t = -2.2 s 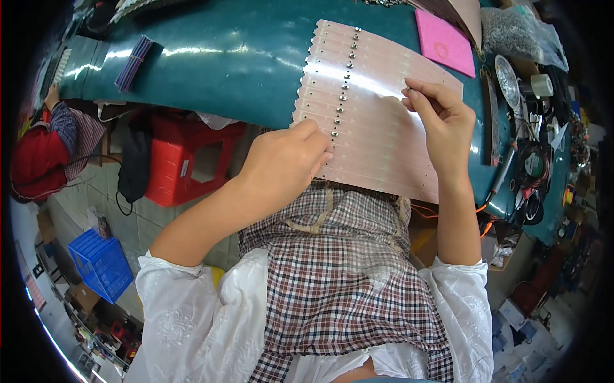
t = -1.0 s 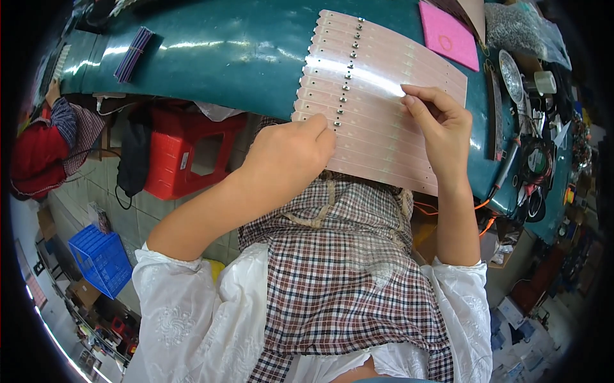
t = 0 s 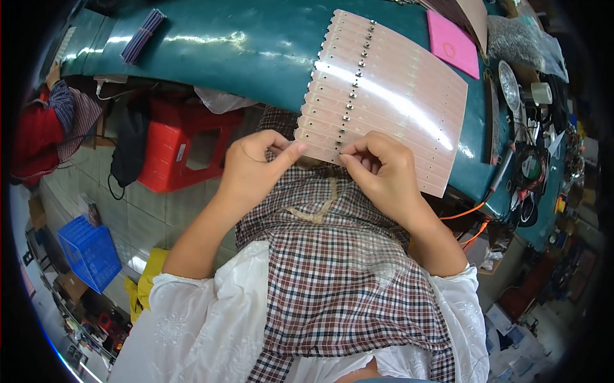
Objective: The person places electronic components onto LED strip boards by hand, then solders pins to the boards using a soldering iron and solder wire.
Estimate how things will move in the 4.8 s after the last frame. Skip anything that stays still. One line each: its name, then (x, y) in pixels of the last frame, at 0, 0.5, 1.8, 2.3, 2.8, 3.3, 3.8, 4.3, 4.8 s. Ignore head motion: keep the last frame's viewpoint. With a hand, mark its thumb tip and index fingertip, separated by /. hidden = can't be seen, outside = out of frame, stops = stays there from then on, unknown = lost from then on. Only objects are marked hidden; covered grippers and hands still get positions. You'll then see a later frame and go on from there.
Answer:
LED strip board panel, white front and pink back: (389, 98) (388, 100) (397, 101) (451, 185) (407, 189) (404, 201) (404, 204) (409, 209) (406, 211)
thin silver solder wire: (248, 155) (291, 127) (253, 114) (264, 97) (248, 112) (228, 132) (236, 88) (277, 83) (317, 82)
left hand: (298, 148)/(288, 153) (315, 149)/(317, 158) (295, 133)/(307, 149) (282, 115)/(293, 140) (303, 85)/(296, 85) (326, 122)/(337, 104) (330, 112)/(344, 81) (368, 123)/(393, 92) (371, 134)/(393, 111)
right hand: (349, 157)/(350, 153) (345, 156)/(348, 153) (343, 227)/(345, 215) (489, 133)/(482, 107) (470, 183)/(486, 177) (459, 190)/(473, 186) (464, 192)/(477, 188) (468, 196)/(479, 189) (467, 198)/(479, 190)

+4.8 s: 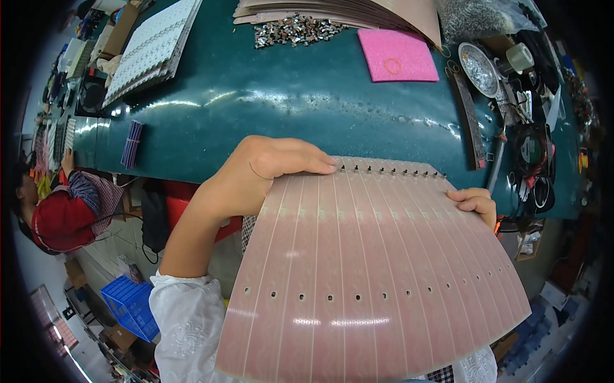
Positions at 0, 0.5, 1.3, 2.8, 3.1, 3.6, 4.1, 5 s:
left hand: (314, 195)/(330, 168) (310, 198)/(325, 168) (288, 201)/(279, 185) (282, 207)/(269, 183) (282, 206)/(269, 182) stops

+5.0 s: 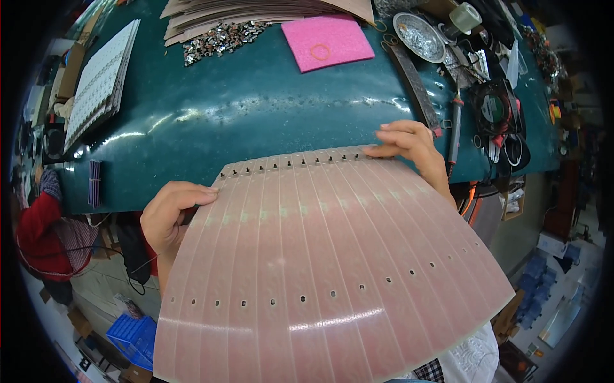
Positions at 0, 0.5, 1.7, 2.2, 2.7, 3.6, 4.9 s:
LED strip board panel, white front and pink back: (317, 253) (300, 122) (316, 108) stops
gray soldering iron with orange cord: (457, 120) (457, 120) (457, 120) (457, 120) (457, 120) (467, 93) (465, 82)
thin silver solder wire: hidden hidden hidden hidden (361, 205) (372, 196) (373, 197)
left hand: (227, 213)/(209, 194) (210, 159)/(186, 144) (313, 209)/(302, 203) (341, 233)/(321, 228) (348, 208)/(345, 205) (365, 208)/(359, 202) (364, 206)/(360, 201)
right hand: (379, 169)/(377, 136) (415, 139)/(431, 126) (326, 213)/(299, 190) (357, 230)/(342, 213) (402, 210)/(400, 197) (454, 77)/(462, 69) (456, 66)/(454, 64)

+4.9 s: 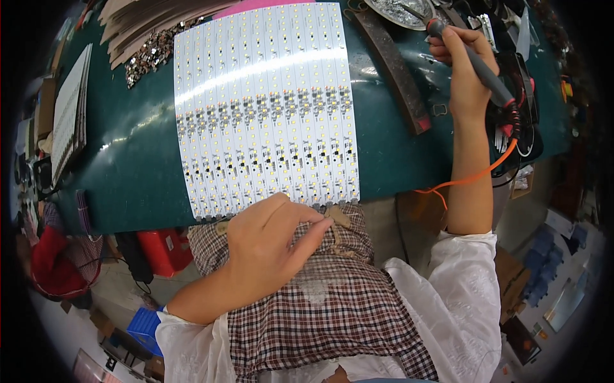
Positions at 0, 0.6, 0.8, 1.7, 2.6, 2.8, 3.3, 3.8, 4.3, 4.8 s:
gray soldering iron with orange cord: (462, 53) (436, 65) (465, 104) (428, 203) (420, 205) (420, 207) (420, 207) (409, 209) (402, 216) (404, 215)
thin silver solder wire: (331, 215) (346, 184) (243, 195) (248, 186) (250, 185) (250, 186) (251, 186) (238, 187) stops
left hand: (320, 225)/(313, 222) (333, 194)/(332, 193) (337, 181)/(342, 177) (332, 178)/(341, 165) (331, 177)/(342, 163) (332, 177)/(342, 165) (332, 177)/(344, 166) (319, 178)/(326, 168) (323, 175)/(329, 173) (324, 175)/(329, 174)
right hand: (449, 32)/(446, 29) (421, 53)/(417, 36) (443, 89)/(457, 75) (416, 188)/(428, 189) (408, 198)/(422, 197) (407, 201)/(422, 198) (413, 199)/(424, 200) (395, 204)/(409, 198) (385, 209)/(403, 203) (388, 208)/(406, 202)

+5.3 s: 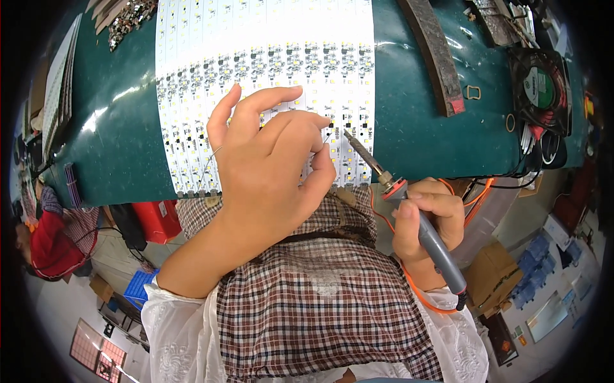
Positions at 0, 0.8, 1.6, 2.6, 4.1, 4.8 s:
gray soldering iron with orange cord: (411, 211) (402, 210) (408, 211) (389, 210) (372, 214) (380, 213)
thin silver solder wire: (209, 162) (211, 163) (196, 161) (199, 163) (194, 165) (183, 165)
left hand: (309, 147)/(314, 148) (317, 145)/(318, 145) (295, 144)/(295, 144) (307, 141)/(303, 139) (287, 144)/(286, 138) (271, 148)/(261, 140)
right hand: (393, 200)/(416, 194) (382, 200)/(404, 196) (391, 201)/(414, 198) (368, 202)/(392, 197) (350, 204)/(374, 198) (357, 206)/(383, 199)

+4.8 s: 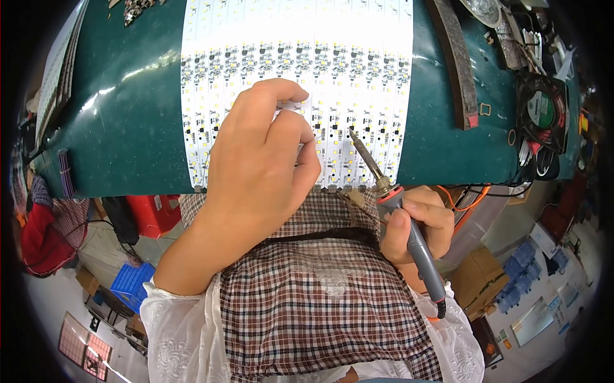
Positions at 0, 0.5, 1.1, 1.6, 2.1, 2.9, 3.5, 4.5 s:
gray soldering iron with orange cord: (404, 215) (386, 216) (389, 217) (391, 218) (374, 215) (377, 218) (365, 216) (361, 217)
thin silver solder wire: (207, 158) (214, 160) (206, 157) (256, 146) (305, 138) (296, 137) (289, 137) (290, 141)
left hand: (303, 147)/(300, 138) (306, 140)/(307, 133) (301, 144)/(298, 138) (278, 153)/(283, 143) (288, 143)/(293, 140) (275, 147)/(278, 143) (269, 148)/(272, 141) (268, 148)/(269, 142)
right hand: (382, 208)/(408, 202) (361, 209)/(389, 201) (366, 211)/(392, 202) (371, 209)/(396, 202) (349, 208)/(376, 200) (357, 208)/(380, 205) (342, 208)/(368, 200) (340, 207)/(364, 202)

